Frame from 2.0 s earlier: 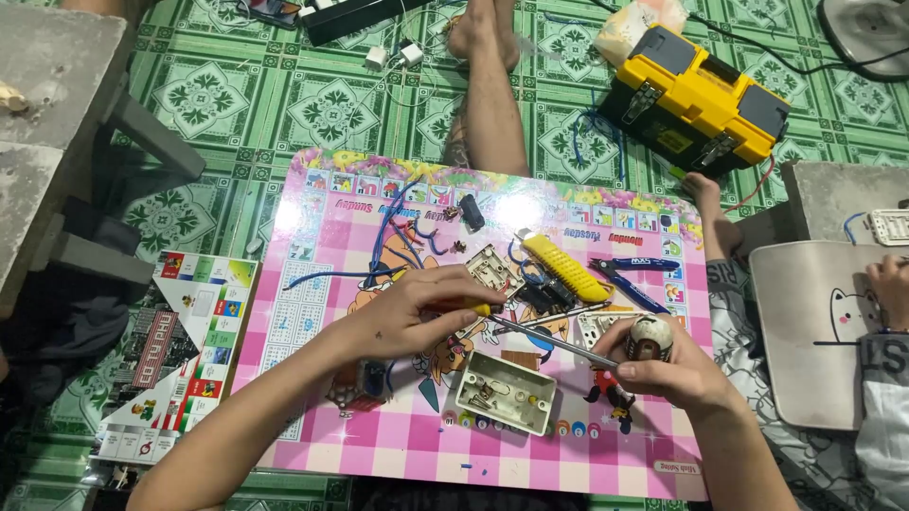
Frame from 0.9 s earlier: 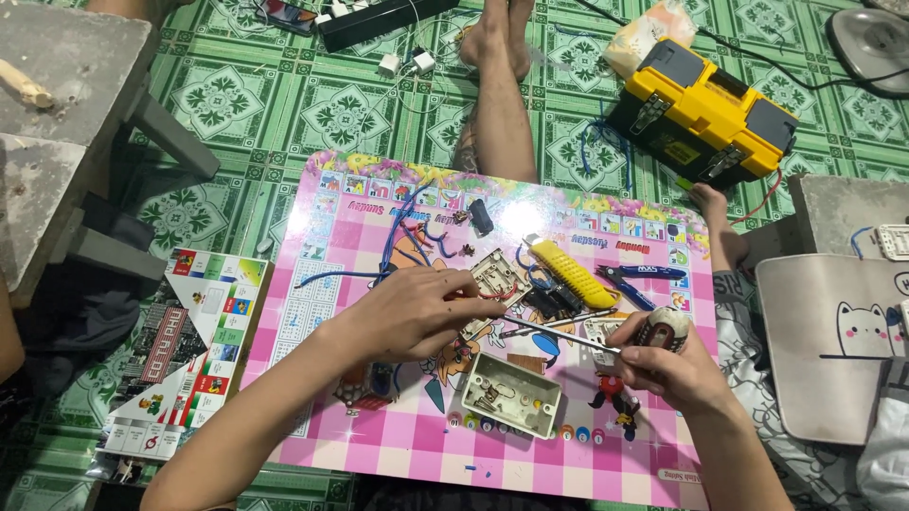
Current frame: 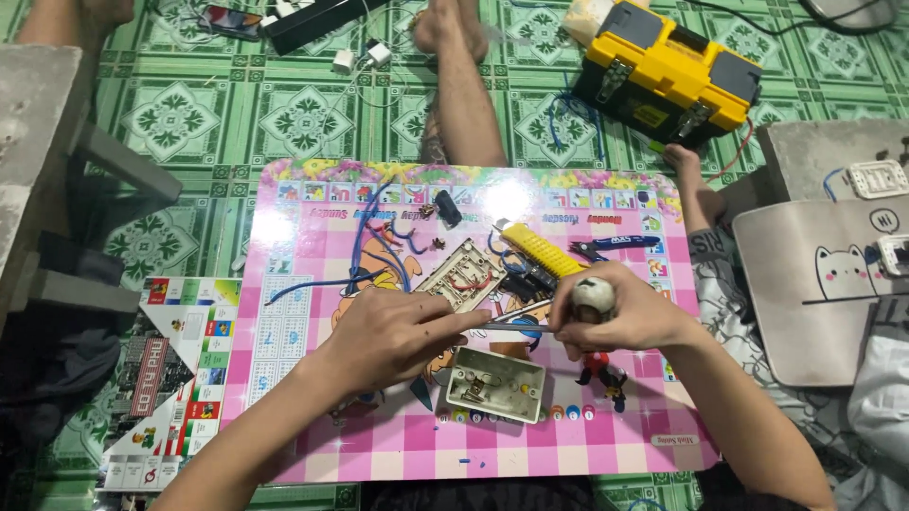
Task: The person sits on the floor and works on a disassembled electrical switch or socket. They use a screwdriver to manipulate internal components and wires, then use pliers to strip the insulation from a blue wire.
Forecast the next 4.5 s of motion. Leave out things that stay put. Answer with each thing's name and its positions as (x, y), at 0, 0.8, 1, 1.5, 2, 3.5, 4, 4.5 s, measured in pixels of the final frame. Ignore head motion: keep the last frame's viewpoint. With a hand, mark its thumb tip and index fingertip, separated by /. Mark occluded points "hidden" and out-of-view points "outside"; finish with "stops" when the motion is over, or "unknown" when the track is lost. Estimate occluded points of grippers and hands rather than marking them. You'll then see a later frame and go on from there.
red and yellow screwdriver: (476, 326) (382, 260) (391, 264) (386, 272) stops
stars-and-stripes handled screwdriver: (591, 304) (511, 336) (513, 333) (612, 284) (548, 272) (604, 362) (863, 391) hidden
left hand: (465, 335)/(487, 317) (384, 260)/(382, 256) (391, 265)/(387, 263) (492, 329)/(498, 303) (468, 335)/(500, 325) (471, 362)/(502, 342) (368, 256)/(385, 227) (446, 301)/(459, 262)
right hand: (553, 337)/(548, 331) (538, 327)/(515, 318) (533, 333)/(504, 314) (587, 290)/(604, 275) (546, 268)/(543, 247) (647, 389)/(648, 342) (861, 409)/(852, 395) (640, 397)/(632, 387)

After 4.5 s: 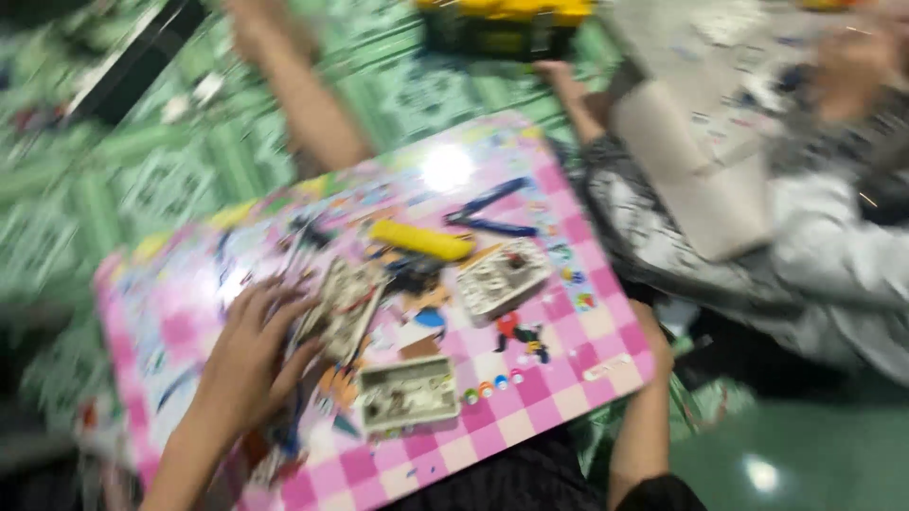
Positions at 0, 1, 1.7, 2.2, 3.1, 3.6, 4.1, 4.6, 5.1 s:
red and yellow screwdriver: (288, 277) (272, 316) (321, 355) (333, 355) (445, 173) (451, 186) (453, 192) (446, 189) (391, 227)
short red wire: (356, 306) (356, 306) (356, 306) (356, 306) (356, 300) (344, 301) (280, 293) (227, 300) (229, 308)
left hand: (318, 343)/(312, 301) (260, 338)/(251, 306) (308, 358)/(315, 346) (315, 359)/(318, 348) (353, 335)/(358, 312) (336, 335)/(333, 310) (279, 307)/(277, 297) (228, 305)/(220, 295) (184, 301)/(181, 280)
right hand: (590, 327)/(582, 319) (582, 282)/(568, 258) (405, 330)/(390, 319) (407, 325)/(386, 319) (452, 315)/(438, 296) (458, 312)/(448, 295) (451, 328)/(438, 309) (453, 324)/(442, 309) (442, 346)/(438, 340)

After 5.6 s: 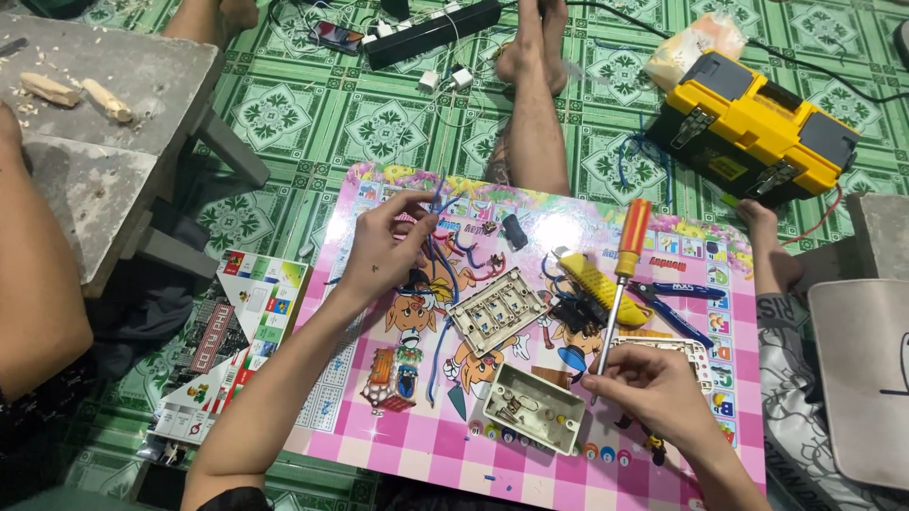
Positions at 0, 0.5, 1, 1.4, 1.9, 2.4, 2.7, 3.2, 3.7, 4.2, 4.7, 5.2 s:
red and yellow screwdriver: (622, 280) (606, 291) (626, 289) (631, 279) stops
blue wire: (453, 301) (452, 295) (456, 305) (461, 303) (488, 299) (484, 291) (479, 286) (522, 295) (548, 306) (556, 317) (538, 386) (551, 396)
left hand: (434, 219)/(436, 199) (449, 229)/(441, 217) (481, 279)/(491, 268) (483, 300)/(497, 284) (488, 306)/(497, 290) (468, 311)/(476, 300) (471, 309)/(475, 297) (482, 299)/(498, 290) (505, 321)/(512, 304) (509, 344)/(512, 321) (483, 365)/(483, 359) (492, 392)/(499, 377)
right hand: (586, 383)/(595, 383) (604, 384)/(606, 382) (599, 352)/(590, 345) (613, 370)/(644, 295) (584, 327)/(560, 309) (536, 275)/(533, 276) (516, 288)/(510, 280) (589, 295)/(573, 294) (611, 324)/(608, 303) (615, 340)/(608, 317) (583, 436)/(584, 416) (601, 418)/(593, 404)

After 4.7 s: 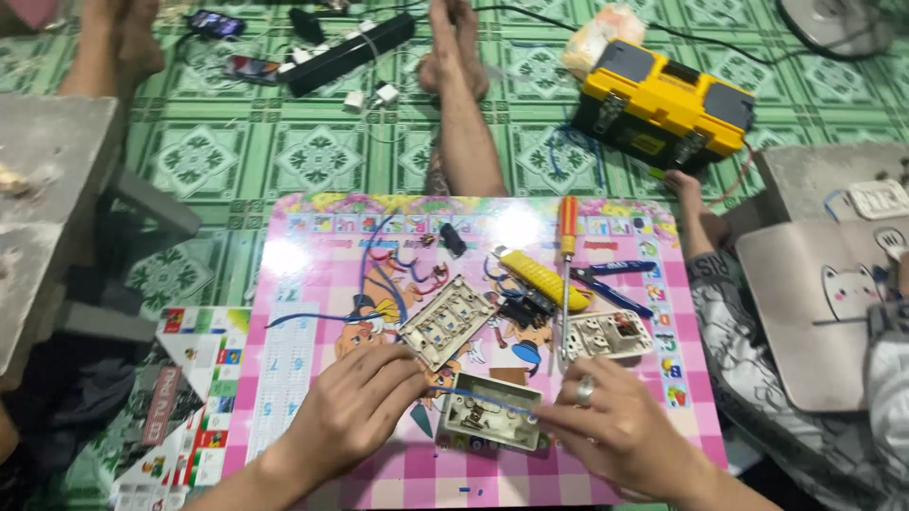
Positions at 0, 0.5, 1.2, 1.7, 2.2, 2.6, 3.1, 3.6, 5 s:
blue-handled cutting pliers: (611, 280) (611, 280) (611, 280) (611, 280) (595, 276) (661, 290) (546, 334) stops
blue wire: (476, 396) (483, 405) (487, 370) (458, 268) (467, 272) (466, 286) (484, 319) stops
left hand: (422, 385)/(423, 378) (436, 410)/(439, 394) (434, 368)/(439, 346) (486, 273)/(502, 265) (455, 275)/(479, 265) (472, 296)/(486, 279) (486, 320)/(502, 313) stops
right hand: (536, 432)/(533, 413) (550, 411)/(538, 400) (533, 404)/(535, 391) (524, 355)/(521, 339) (601, 304)/(607, 286) (638, 295)/(634, 259) (525, 342)/(531, 295) (522, 341)/(526, 298) (522, 344)/(522, 301)

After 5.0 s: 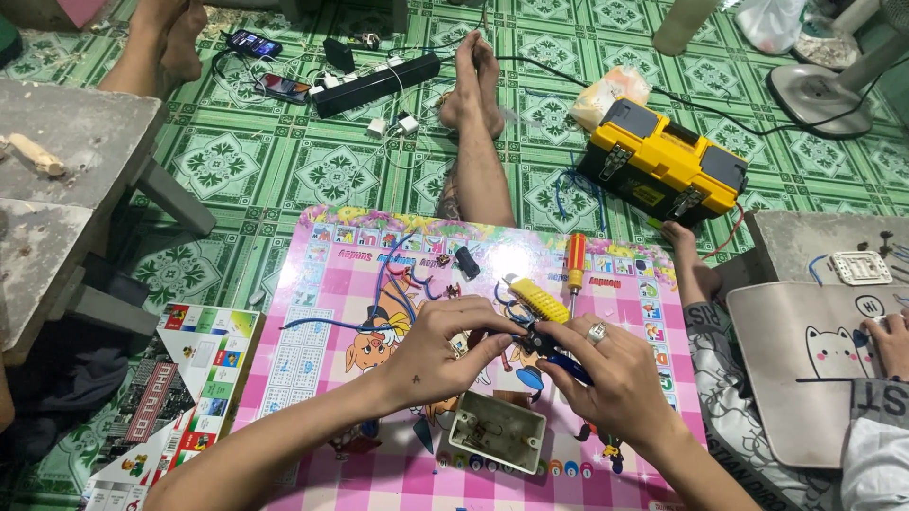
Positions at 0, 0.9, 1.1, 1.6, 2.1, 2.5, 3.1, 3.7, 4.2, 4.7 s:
blue-handled cutting pliers: (558, 355) (561, 365) (533, 381) (569, 378) (576, 347) (568, 318) (580, 356) (575, 352) (549, 349) (546, 349)
blue wire: (514, 336) (514, 342) (521, 352) (531, 357) (526, 334) (510, 324) (499, 318) (459, 297) (454, 311) (453, 313)
left hand: (514, 337)/(524, 335) (514, 346)/(519, 339) (522, 356)/(526, 355) (521, 361)/(522, 352) (510, 343)/(519, 330) (492, 321)/(500, 321) (484, 295)/(472, 295) (498, 314)/(501, 306) (501, 322)/(503, 313) (503, 326)/(505, 316)
right hand: (537, 363)/(541, 322) (545, 357)/(549, 330) (538, 366)/(533, 349) (544, 363)/(541, 356) (548, 342)/(544, 336) (540, 327)/(536, 333) (526, 354)/(534, 344) (545, 349)/(546, 315) (531, 348)/(535, 316) (529, 349)/(531, 316)

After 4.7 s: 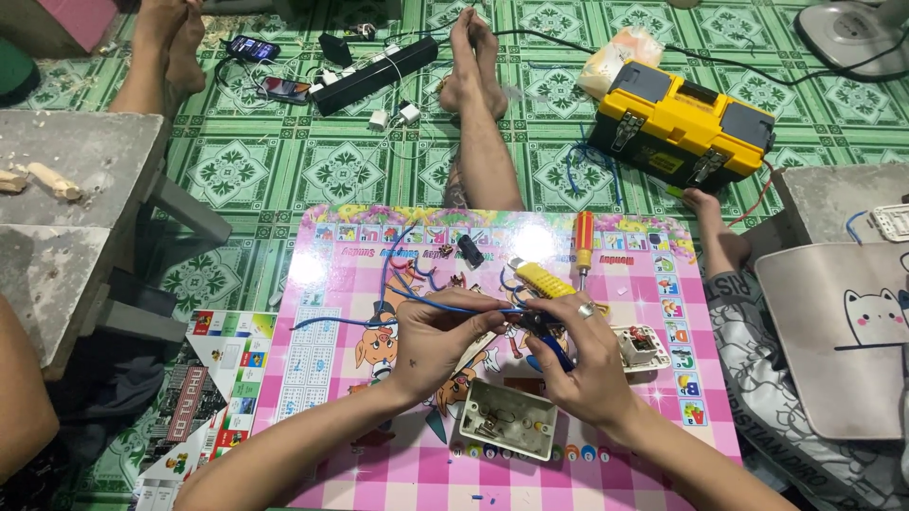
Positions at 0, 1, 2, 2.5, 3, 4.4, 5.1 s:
blue-handled cutting pliers: (547, 338) (549, 338) (547, 347) (568, 357) (564, 372) (557, 377) (578, 353)
blue wire: (447, 307) (448, 318) (434, 327) (428, 317) (455, 336) (454, 341) (453, 374)
left hand: (500, 317)/(500, 307) (505, 322)/(500, 311) (506, 323)/(504, 318) (493, 312)/(488, 309) (526, 345)/(522, 340) (525, 347)/(520, 348) (515, 358)/(518, 351)
right hand: (529, 338)/(530, 304) (531, 341)/(528, 311) (527, 348)/(514, 331) (527, 365)/(524, 331) (530, 361)/(543, 340) (528, 372)/(538, 343) (533, 352)/(532, 337)

